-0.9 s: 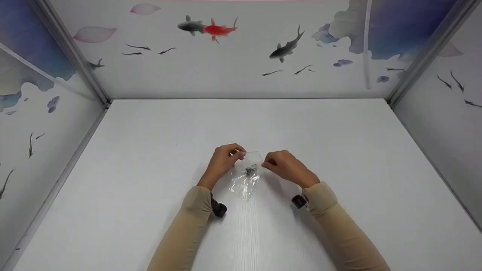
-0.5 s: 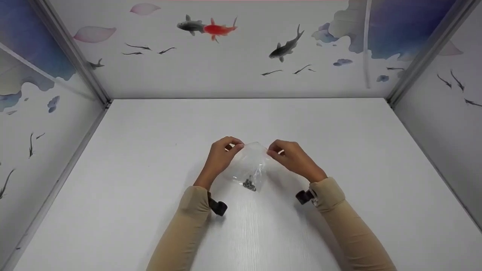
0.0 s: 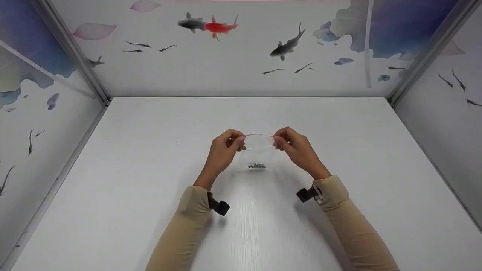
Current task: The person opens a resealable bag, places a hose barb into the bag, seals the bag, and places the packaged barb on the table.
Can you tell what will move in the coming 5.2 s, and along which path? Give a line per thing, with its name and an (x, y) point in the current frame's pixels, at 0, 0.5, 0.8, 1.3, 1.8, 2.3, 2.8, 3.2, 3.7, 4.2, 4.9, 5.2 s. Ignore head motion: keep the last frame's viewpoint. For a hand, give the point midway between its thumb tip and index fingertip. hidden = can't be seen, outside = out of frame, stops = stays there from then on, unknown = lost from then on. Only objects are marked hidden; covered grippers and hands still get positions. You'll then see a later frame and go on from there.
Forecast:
left hand: (249, 139) (252, 142) (252, 144) (251, 145) (251, 145) (255, 148) (255, 147) (258, 146) (258, 147) (260, 148) (259, 149) (256, 147)
right hand: (277, 140) (280, 142) (279, 145) (279, 147) (276, 147) (274, 151) (275, 149) (272, 149) (269, 150) (267, 150) (264, 149) (269, 147)

